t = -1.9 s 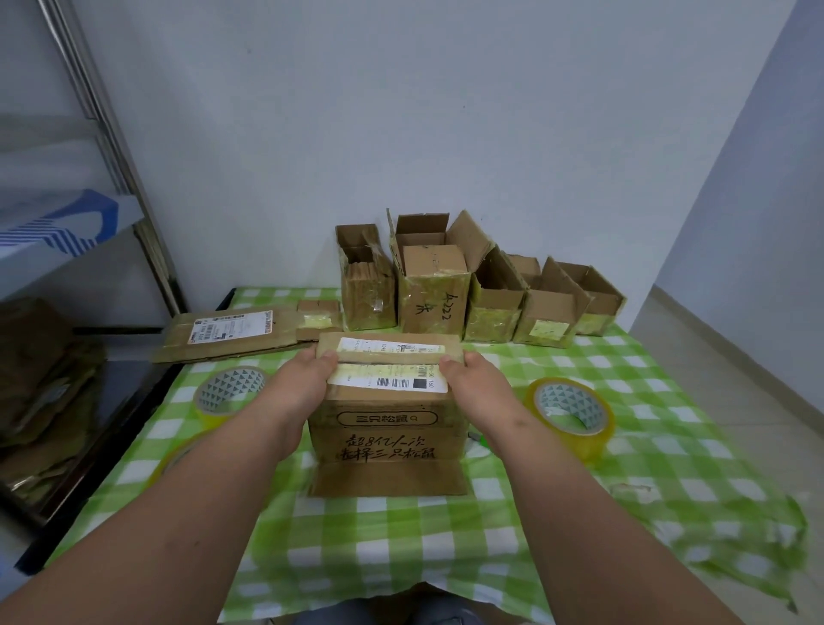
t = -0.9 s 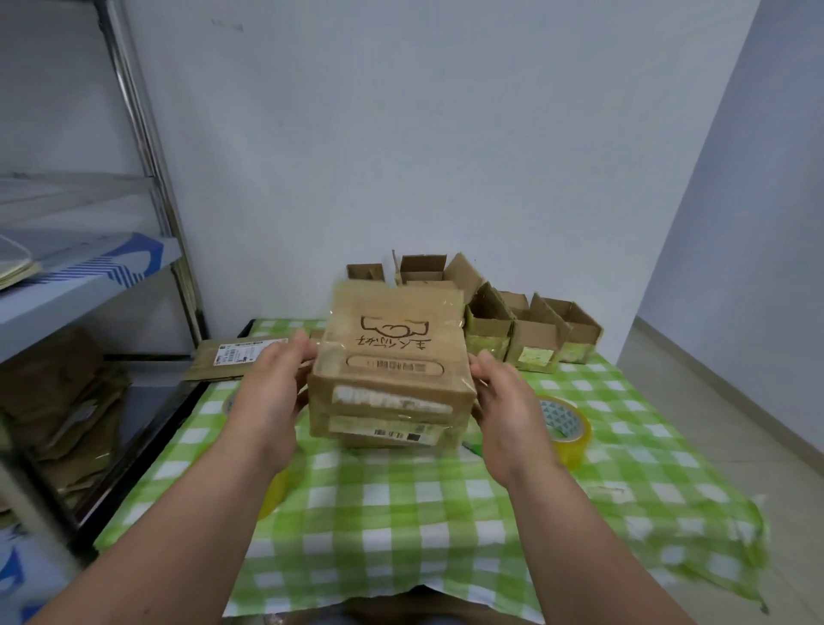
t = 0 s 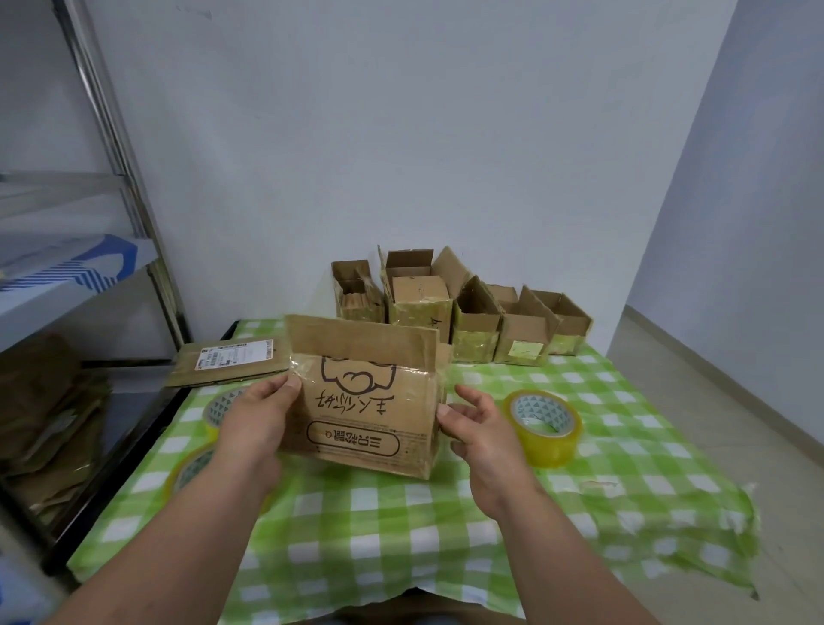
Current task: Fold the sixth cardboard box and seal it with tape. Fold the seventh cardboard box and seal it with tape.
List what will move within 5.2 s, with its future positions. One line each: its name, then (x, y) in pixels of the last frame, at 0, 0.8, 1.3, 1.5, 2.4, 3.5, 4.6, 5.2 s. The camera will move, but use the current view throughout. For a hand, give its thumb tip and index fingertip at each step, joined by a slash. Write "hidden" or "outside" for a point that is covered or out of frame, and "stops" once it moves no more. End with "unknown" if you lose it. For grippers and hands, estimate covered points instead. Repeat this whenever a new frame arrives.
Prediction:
cardboard box with handshake logo: (366, 401) (391, 386) (479, 333) (549, 335) (575, 367) (594, 353) stops
long "dezone" cardboard box: (242, 357) (242, 357) (242, 357) (242, 357) (242, 357) (242, 357) (266, 358) (271, 311)
left hand: (297, 378)/(300, 376) (348, 372)/(339, 355) (437, 332)/(430, 306) (517, 330)/(496, 301) (547, 369)/(543, 353) (381, 380)/(376, 350) (243, 363)/(242, 355) (197, 289)/(206, 304)
right hand: (433, 408)/(450, 385) (454, 385)/(460, 366) (548, 343)/(558, 314) (620, 351)/(631, 325) (641, 366)/(642, 349) (425, 387)/(433, 361) (305, 356)/(292, 358) (304, 302)/(315, 262)

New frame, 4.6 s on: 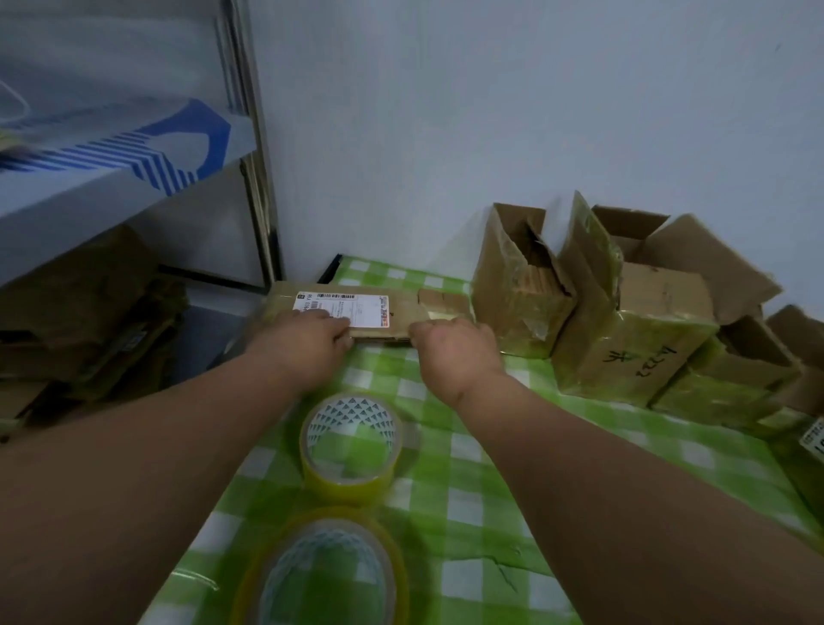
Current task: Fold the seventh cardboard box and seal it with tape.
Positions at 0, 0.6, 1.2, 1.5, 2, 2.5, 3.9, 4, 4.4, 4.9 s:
long "dezone" cardboard box: (367, 313) (402, 266) (570, 400) (616, 485) (586, 531) (601, 595) outside outside outside outside
left hand: (351, 334)/(347, 315) (325, 233)/(330, 258) (478, 380)/(371, 238) (496, 448)/(438, 364) (481, 440)/(485, 433) (517, 581)/(502, 497) outside/(539, 486) outside/(538, 485) outside/(613, 504) outside/(596, 500)
right hand: (440, 347)/(417, 340) (498, 292)/(533, 217) outside outside outside outside outside outside outside/(727, 568) outside

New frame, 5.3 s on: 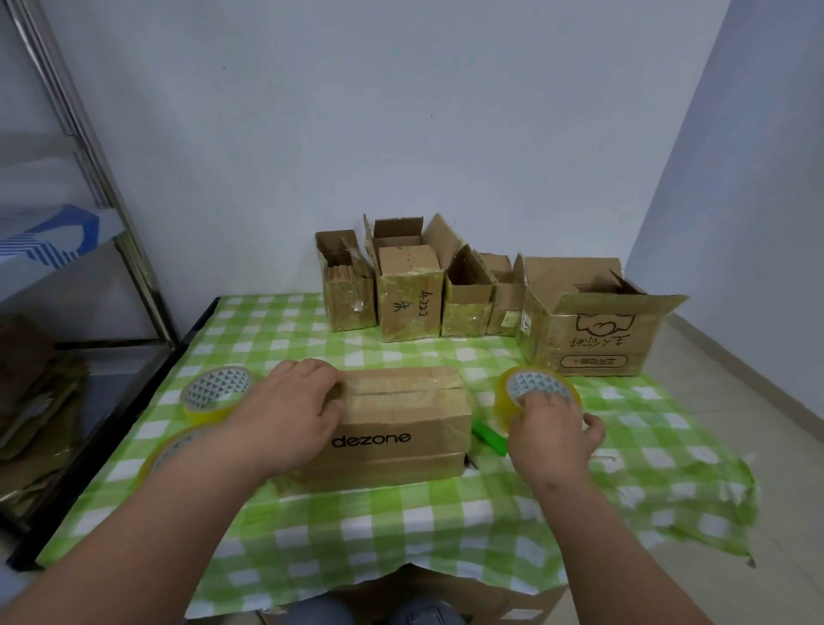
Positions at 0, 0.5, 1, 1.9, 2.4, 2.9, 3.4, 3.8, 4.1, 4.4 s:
long "dezone" cardboard box: (377, 428) (379, 428) (360, 435) (360, 435) (360, 435) (368, 433) (369, 437) (372, 427) (374, 426) (373, 406)
yellowish packing tape roll: (537, 401) (488, 329) (404, 320) (358, 342) (411, 346) (422, 365) (413, 368) (456, 364) (504, 368) (545, 386)
left hand: (343, 391)/(351, 368) (351, 386)/(372, 357) (384, 355)/(368, 332) (295, 294)/(292, 309) (244, 296)/(244, 303) (259, 347)/(264, 360) (254, 373)/(255, 380) (263, 366)/(267, 384) (263, 368)/(264, 383) (256, 381)/(255, 384)
right hand: (522, 417)/(519, 397) (482, 337)/(484, 324) (392, 337)/(389, 324) (385, 347)/(394, 349) (423, 340)/(427, 331) (425, 338)/(441, 348) (444, 339)/(426, 355) (485, 339)/(482, 345) (498, 333)/(495, 329) (505, 336)/(523, 350)

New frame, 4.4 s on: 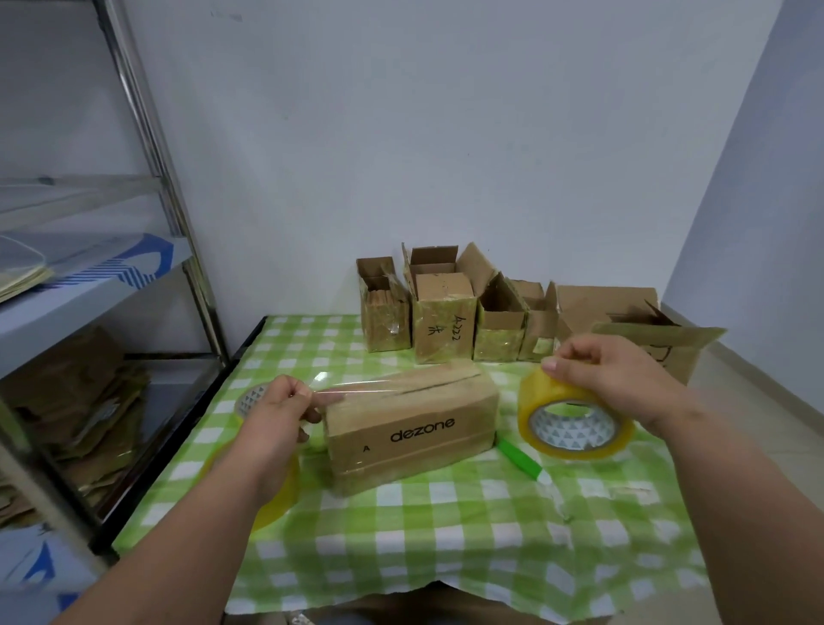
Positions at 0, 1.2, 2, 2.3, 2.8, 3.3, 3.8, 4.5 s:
long "dezone" cardboard box: (411, 424) (417, 417) (422, 425) (421, 402) (423, 409) (417, 403) (415, 407) (422, 411)
yellowish packing tape roll: (575, 412) (529, 375) (534, 400) (539, 402) (537, 414) (537, 411) (537, 411) (529, 422)
left hand: (304, 396)/(304, 398) (310, 406)/(299, 414) (308, 435)/(334, 421) (347, 365)/(340, 374) (384, 373)/(389, 353) (412, 413)/(406, 359) (411, 415)/(398, 358) (404, 409)/(401, 371)
right hand: (536, 363)/(554, 377) (509, 340)/(505, 353) (513, 370)/(504, 376) (513, 372)/(506, 374) (515, 373)/(508, 374) (401, 436)/(400, 369) (439, 433)/(441, 378) (500, 420)/(488, 360)

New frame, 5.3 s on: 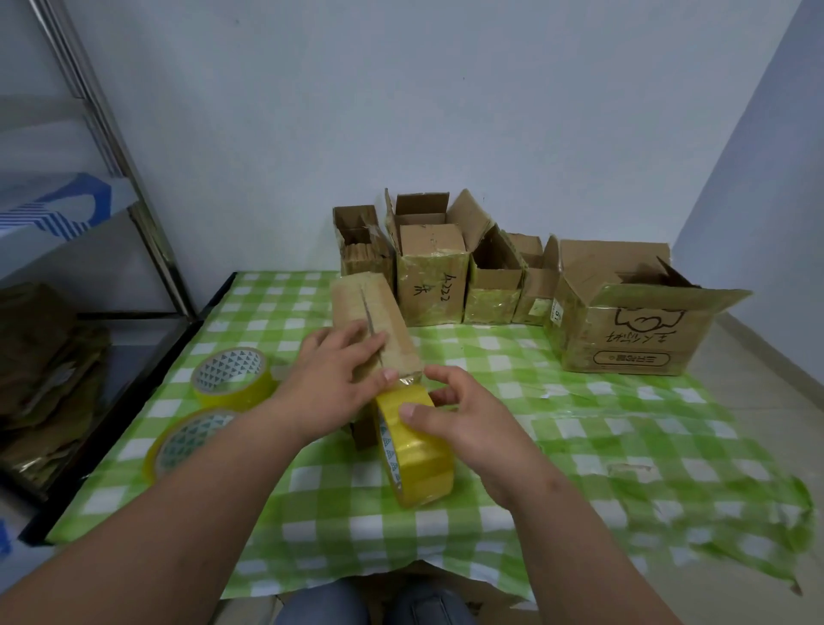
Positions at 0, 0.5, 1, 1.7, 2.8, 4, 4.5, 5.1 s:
yellowish packing tape roll: (413, 443) (403, 448) (405, 465) (404, 466) (404, 452) stops
green utility knife: (515, 444) (515, 444) (515, 444) (515, 444) (496, 418) (404, 370) (391, 375) (390, 375)
left hand: (392, 372)/(384, 332) (387, 368)/(385, 333) (389, 363)/(387, 332) (384, 354)/(379, 326) (382, 373)/(362, 334) (392, 391)/(375, 383) (393, 389)/(384, 397) (391, 387)/(383, 395)
right hand: (395, 411)/(414, 368) (408, 456)/(398, 425) (405, 442)/(396, 435) (405, 447)/(420, 490) (518, 426)/(508, 416) (413, 362)/(407, 370) (398, 366)/(395, 373) (399, 367)/(399, 374)

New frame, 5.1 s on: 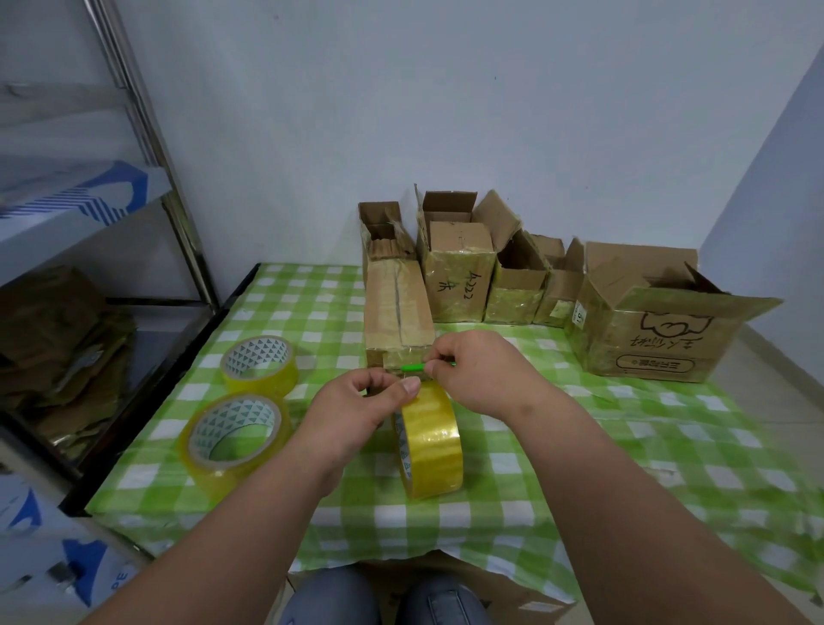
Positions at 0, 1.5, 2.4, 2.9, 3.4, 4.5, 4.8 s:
yellowish packing tape roll: (427, 439) (421, 439) (429, 456) (422, 455) (427, 456) (425, 423) (431, 404)
green utility knife: (417, 367) (455, 376) (491, 406) (517, 428) hidden hidden hidden
left hand: (420, 378)/(411, 386) (410, 384)/(401, 386) (433, 420)/(412, 393) (427, 438)/(412, 378) (406, 375)/(398, 387) (386, 361)/(371, 354) (380, 363)/(380, 365)
right hand: (426, 361)/(425, 367) (470, 371)/(466, 383) (426, 393)/(426, 390) (428, 385)/(424, 392) (430, 379)/(425, 396) (430, 427)/(426, 428) (436, 405)/(436, 407)

